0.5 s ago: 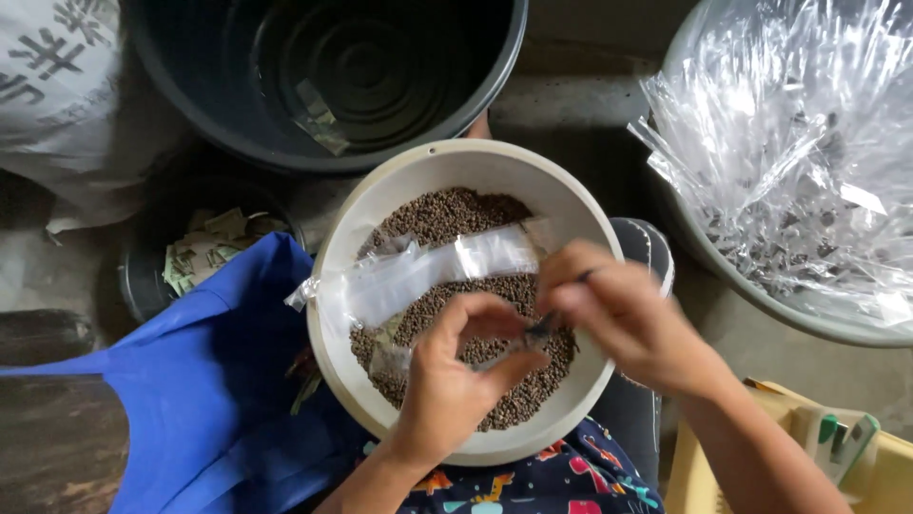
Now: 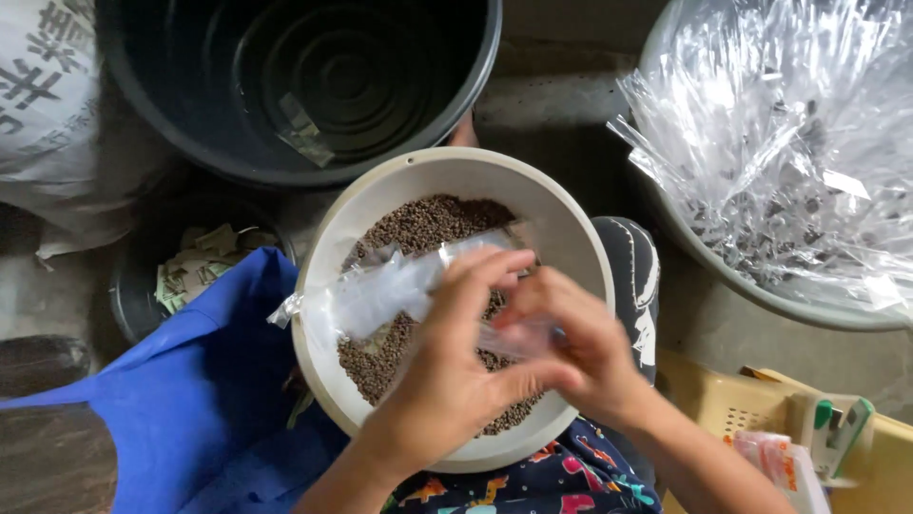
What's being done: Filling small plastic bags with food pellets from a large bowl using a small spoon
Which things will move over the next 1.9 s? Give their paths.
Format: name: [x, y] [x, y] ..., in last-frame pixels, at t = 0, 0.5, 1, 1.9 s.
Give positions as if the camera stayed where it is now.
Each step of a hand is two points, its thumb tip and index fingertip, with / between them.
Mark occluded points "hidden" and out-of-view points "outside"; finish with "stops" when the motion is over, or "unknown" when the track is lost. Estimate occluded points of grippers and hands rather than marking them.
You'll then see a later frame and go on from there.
small clear plastic bag with pellets: [516, 340] [459, 323] [485, 306] [568, 168]
small blue spoon: [518, 367] [505, 410] [528, 321] hidden
left hand: [559, 362]/[528, 284] [454, 280]/[470, 257] [497, 313]/[495, 285] [499, 161]/[495, 151]
right hand: [517, 359]/[502, 320] [503, 387]/[479, 387] [501, 325]/[500, 316] [661, 248]/[658, 241]

